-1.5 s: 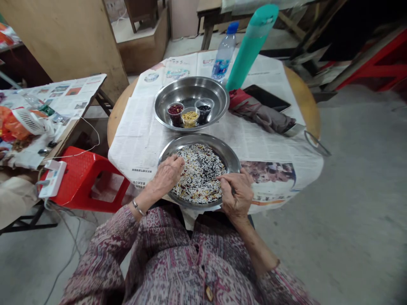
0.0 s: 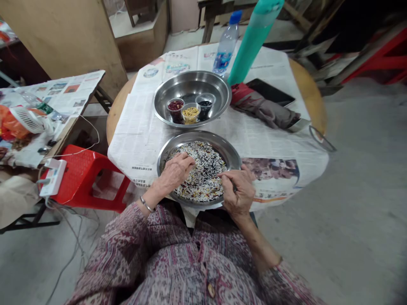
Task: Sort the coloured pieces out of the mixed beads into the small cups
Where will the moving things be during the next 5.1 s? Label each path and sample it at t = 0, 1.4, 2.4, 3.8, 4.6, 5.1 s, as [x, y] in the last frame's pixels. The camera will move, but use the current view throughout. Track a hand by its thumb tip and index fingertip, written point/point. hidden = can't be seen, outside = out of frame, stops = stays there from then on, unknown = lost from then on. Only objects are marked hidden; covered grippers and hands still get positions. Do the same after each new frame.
left hand: [193, 164]/[194, 166] [195, 169]/[196, 171] [169, 175]/[184, 174] [187, 182]/[193, 179] [185, 180]/[188, 169] [211, 175]/[217, 173]
right hand: [223, 177]/[217, 179] [223, 176]/[217, 179] [223, 176]/[217, 179] [223, 177]/[216, 179] [222, 176]/[216, 178] [230, 177]/[221, 170]

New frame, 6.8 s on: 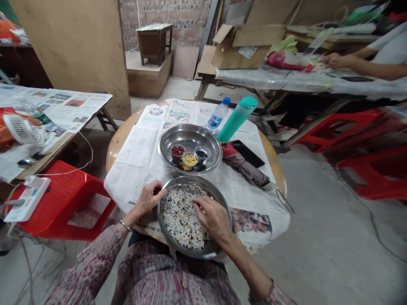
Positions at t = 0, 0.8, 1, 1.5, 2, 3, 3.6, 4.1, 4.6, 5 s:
pinch of small red beads: [193, 202] [174, 150] [174, 149] [174, 150] hidden hidden hidden hidden hidden hidden
right hand: [195, 202]/[191, 202] [176, 151]/[174, 151] [176, 150]/[175, 152] [176, 150]/[175, 152] [179, 149]/[176, 151] [196, 202]/[192, 201] [184, 236]/[183, 236] [189, 203]/[188, 197] [182, 219]/[180, 219] [191, 204]/[189, 200]

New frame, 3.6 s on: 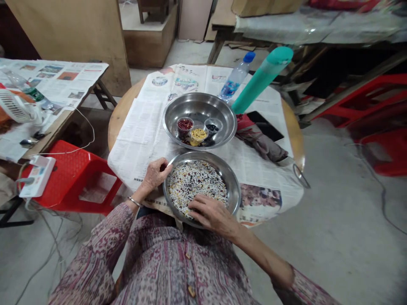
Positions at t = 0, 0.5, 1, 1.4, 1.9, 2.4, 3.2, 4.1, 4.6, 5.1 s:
right hand: [189, 209]/[188, 209] [195, 178]/[193, 173] [187, 194]/[185, 194] [196, 180]/[195, 176] [182, 200]/[180, 198] [193, 179]/[190, 175] [189, 174]/[188, 177] [179, 189]/[177, 190] [198, 174]/[195, 174] [194, 169]/[194, 171]

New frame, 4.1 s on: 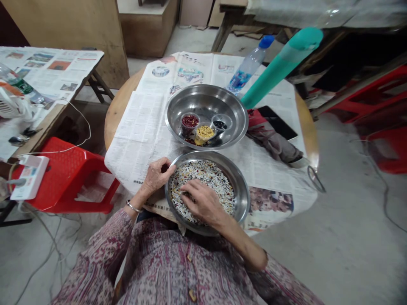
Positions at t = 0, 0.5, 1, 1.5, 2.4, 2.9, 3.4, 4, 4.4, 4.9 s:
pinch of small yellow beads: hidden hidden hidden hidden hidden hidden [184, 174] [187, 178] [191, 183] [204, 180]
right hand: [182, 193]/[179, 193] [202, 176]/[200, 176] [198, 171]/[198, 173] [190, 178]/[188, 180] [189, 177]/[185, 178] [187, 178]/[183, 179] [187, 177]/[184, 178] [187, 181]/[186, 181] [190, 185]/[190, 185] [202, 183]/[203, 183]

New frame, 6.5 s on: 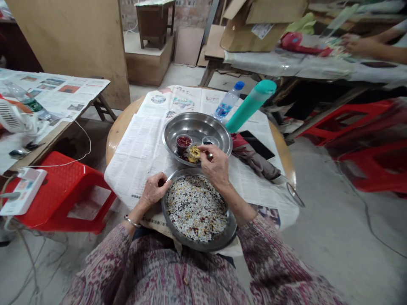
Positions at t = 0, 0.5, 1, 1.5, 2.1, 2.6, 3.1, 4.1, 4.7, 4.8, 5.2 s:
left hand: [170, 181]/[166, 185] [171, 181]/[167, 185] [171, 181]/[167, 185] [171, 181]/[167, 185] [172, 181]/[167, 185] [172, 180]/[167, 184] [172, 180]/[167, 185] [172, 180]/[167, 185] [179, 185]/[181, 184] [189, 195]/[191, 187] [187, 207]/[188, 212]
right hand: [202, 152]/[195, 150] [197, 218]/[191, 216] [198, 221]/[192, 220] [193, 228]/[191, 230] [201, 206]/[198, 206] [201, 202]/[197, 202] [200, 203]/[196, 202] [195, 210]/[192, 212] [208, 209]/[203, 209] stops

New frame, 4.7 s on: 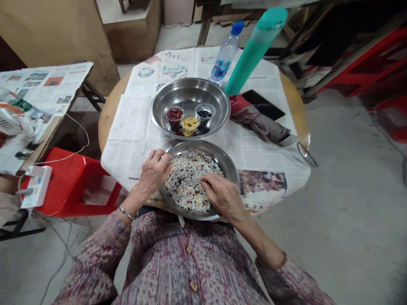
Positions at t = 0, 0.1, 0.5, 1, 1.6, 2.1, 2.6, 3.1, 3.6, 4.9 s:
left hand: [172, 163]/[173, 161] [183, 171]/[184, 163] [183, 183]/[185, 188] [179, 167]/[185, 164] [180, 170]/[181, 174] [177, 179]/[182, 181] [182, 179]/[186, 179] [183, 181]/[189, 178] [193, 189]/[195, 189] [181, 176]/[184, 176]
right hand: [203, 182]/[199, 183] [202, 183]/[197, 182] [205, 184]/[200, 184] [208, 186]/[203, 185] [204, 185]/[199, 183] [207, 184]/[203, 179] [206, 187]/[203, 179] [200, 191]/[196, 188] [197, 197]/[194, 198] [212, 175]/[207, 172]

